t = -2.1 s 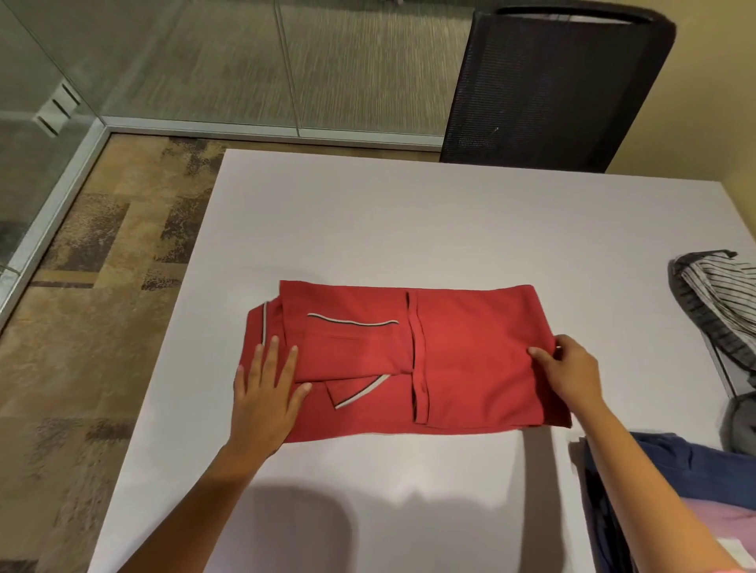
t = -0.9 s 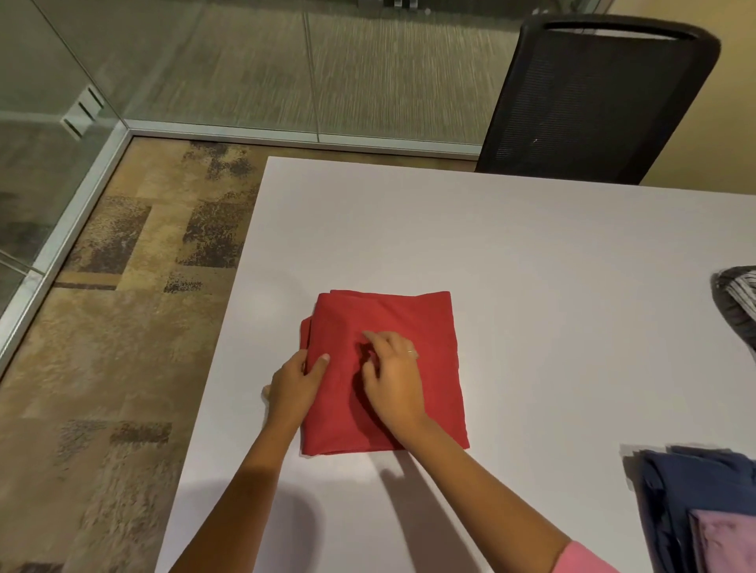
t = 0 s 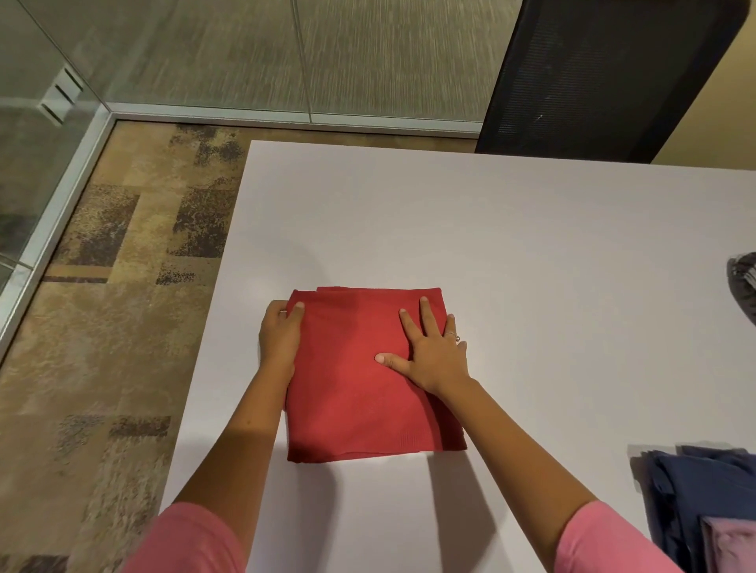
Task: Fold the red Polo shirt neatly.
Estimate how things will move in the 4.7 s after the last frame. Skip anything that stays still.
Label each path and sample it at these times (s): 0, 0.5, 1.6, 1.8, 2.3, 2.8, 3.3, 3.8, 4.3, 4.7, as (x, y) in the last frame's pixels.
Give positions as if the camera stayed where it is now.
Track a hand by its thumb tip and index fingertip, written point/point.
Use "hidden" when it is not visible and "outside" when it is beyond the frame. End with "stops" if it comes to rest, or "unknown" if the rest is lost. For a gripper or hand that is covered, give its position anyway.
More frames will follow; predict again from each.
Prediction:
red polo shirt: (371, 373) (370, 373) (367, 371) (366, 371) (366, 377) (455, 295) (436, 338) (439, 339) (431, 391) (426, 441)
left hand: (300, 302)/(301, 307) (315, 310)/(310, 309) (317, 383)/(298, 356) (319, 394)/(294, 362) (294, 427)/(273, 396) (295, 436)/(274, 406) (297, 432)/(277, 403) (367, 373)/(360, 356) (355, 441)/(341, 465) (350, 507)/(329, 534)
right hand: (378, 355)/(404, 309) (385, 356)/(403, 309) (395, 357)/(417, 324) (404, 372)/(442, 338) (406, 359)/(406, 354) (477, 271)/(485, 247) (427, 425)/(424, 390) (497, 383)/(508, 387) (496, 459)/(518, 476) (499, 519)/(522, 534)

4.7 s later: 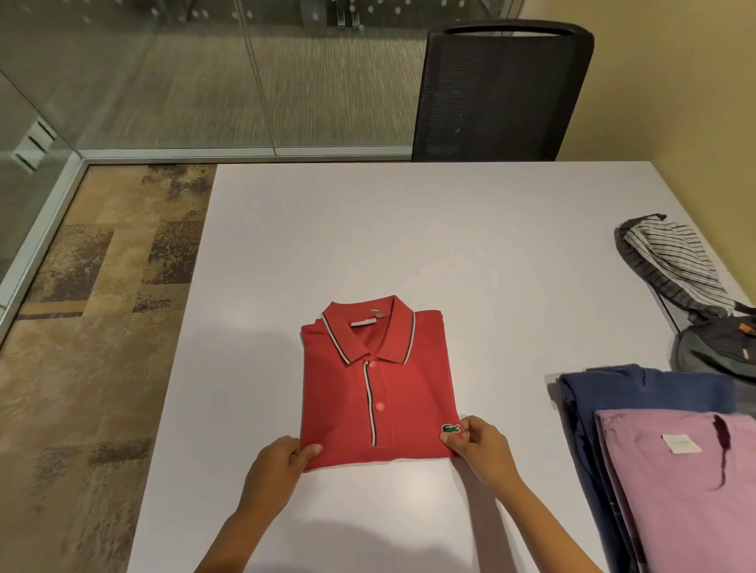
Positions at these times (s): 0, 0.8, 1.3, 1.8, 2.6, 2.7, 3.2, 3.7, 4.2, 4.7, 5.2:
red polo shirt: (378, 385) (378, 395) (378, 398) (382, 392) (383, 392) (382, 394) (381, 399) (380, 408) (373, 415) (411, 435) (660, 463)
left hand: (317, 445)/(300, 469) (306, 342)/(319, 357) (319, 327)/(313, 342) (327, 321)/(315, 331) (312, 385)/(309, 392) (309, 387)/(305, 392) (317, 420)/(302, 402) (323, 412)/(304, 418) (328, 405)/(311, 390) (368, 415)/(363, 372) (631, 465)/(621, 407)
right hand: (441, 439)/(461, 448) (425, 342)/(434, 360) (448, 333)/(444, 341) (455, 326)/(446, 335) (444, 380)/(451, 391) (448, 387)/(456, 400) (449, 419)/(460, 425) (434, 420)/(453, 431) (415, 423)/(436, 405) (467, 446)/(476, 389) outside

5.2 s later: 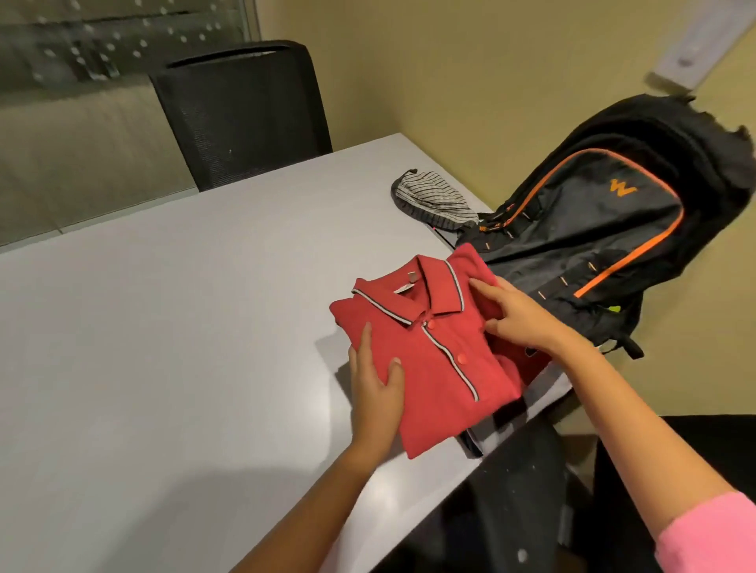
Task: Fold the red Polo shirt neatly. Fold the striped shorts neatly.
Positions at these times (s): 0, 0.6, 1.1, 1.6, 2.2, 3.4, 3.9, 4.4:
red polo shirt: (435, 345) (485, 355) (490, 353) (477, 326) stops
black and white striped cloth: (432, 200) (432, 200) (432, 200) (432, 200) (432, 200) (384, 262) (339, 295) (259, 345)
left hand: (400, 356)/(377, 318) (467, 377)/(427, 343) (452, 361)/(423, 337) (371, 302)/(363, 293) (358, 295)/(356, 281) (343, 269)/(347, 276) (296, 291)/(306, 297) (248, 252)/(259, 254)
right hand: (494, 327)/(476, 278) (495, 332)/(501, 317) (468, 350)/(484, 317) (471, 290)/(470, 293) (437, 247)/(437, 228) (353, 287)/(344, 285) (326, 301)/(309, 295) (268, 268)/(245, 231)

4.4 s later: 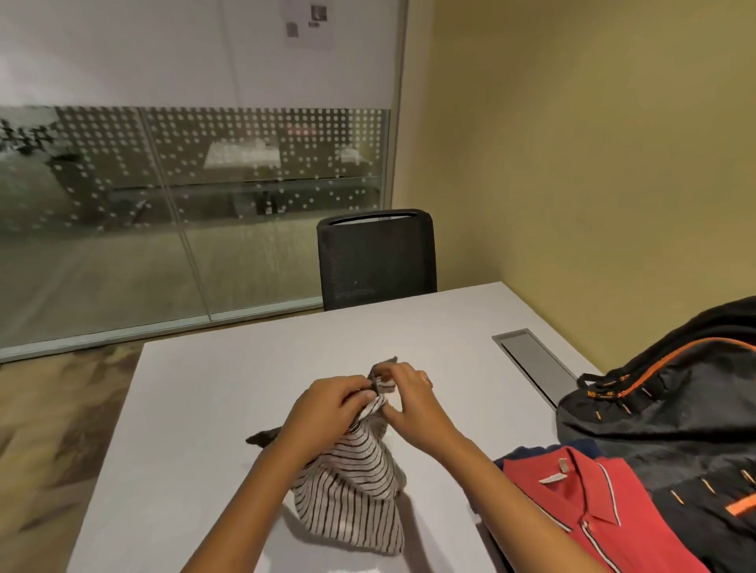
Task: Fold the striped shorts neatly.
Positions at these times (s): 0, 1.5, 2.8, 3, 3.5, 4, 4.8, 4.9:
black and white striped cloth: (348, 473) (248, 498) (268, 325) (277, 336) (272, 444) (264, 435) (241, 437) (258, 409)
left hand: (371, 390)/(378, 393) (188, 398)/(196, 386) outside outside (226, 243)/(227, 235) (204, 260)/(220, 245) (205, 304)/(214, 309) (210, 344)/(224, 341)
right hand: (379, 404)/(368, 367) (169, 379)/(181, 388) (405, 207)/(413, 219) (382, 176)/(385, 198) (218, 236)/(224, 257) (233, 250)/(224, 256) (240, 263)/(217, 253) (252, 247)/(229, 237)

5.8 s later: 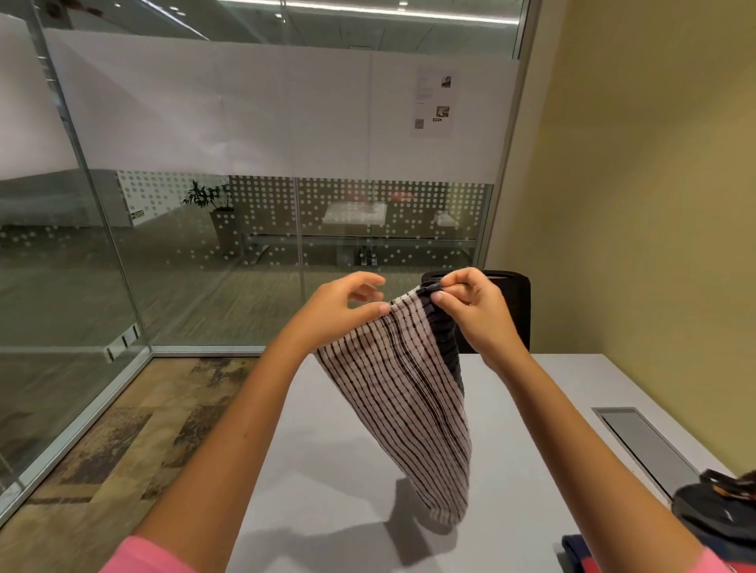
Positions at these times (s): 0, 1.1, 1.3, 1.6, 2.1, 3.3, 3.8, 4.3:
black and white striped cloth: (408, 384) (389, 371) (390, 363) (386, 358) (371, 336) (392, 352) (401, 346) (404, 343)
left hand: (393, 306)/(391, 282) (392, 240)/(398, 231) (380, 217)/(384, 207) (390, 199)/(395, 190) (355, 185)/(356, 175) (254, 294)/(251, 284) (257, 304)/(261, 300) (258, 300)/(262, 300)
right hand: (434, 295)/(437, 286) (415, 340)/(430, 322) (432, 342)/(430, 337) (410, 362)/(403, 356) (392, 395)/(395, 394) (509, 299)/(516, 300) (514, 292)/(533, 296) (523, 285)/(540, 296)

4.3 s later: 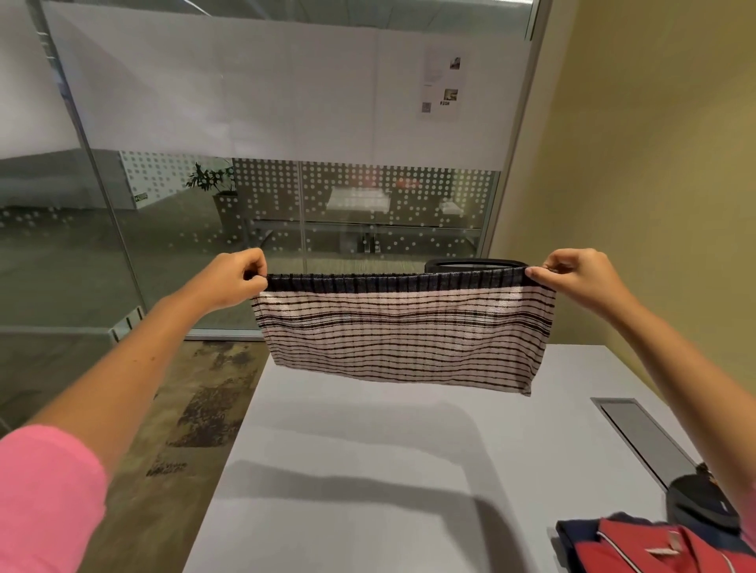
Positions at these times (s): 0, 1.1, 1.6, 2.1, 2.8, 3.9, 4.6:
black and white striped cloth: (405, 328) (397, 350) (390, 401) (384, 473) (386, 479) (385, 467) (385, 466)
left hand: (259, 282)/(263, 282) (283, 299)/(292, 296) (280, 425)/(289, 422) (269, 511)/(283, 513) (300, 430)/(300, 428) (290, 420)/(287, 422) (293, 455)/(292, 471)
right hand: (527, 273)/(544, 283) (509, 320)/(508, 318) (500, 425)/(490, 423) (507, 521)/(491, 521) (466, 431)/(469, 438) (468, 432)/(483, 428) (474, 478)/(481, 485)

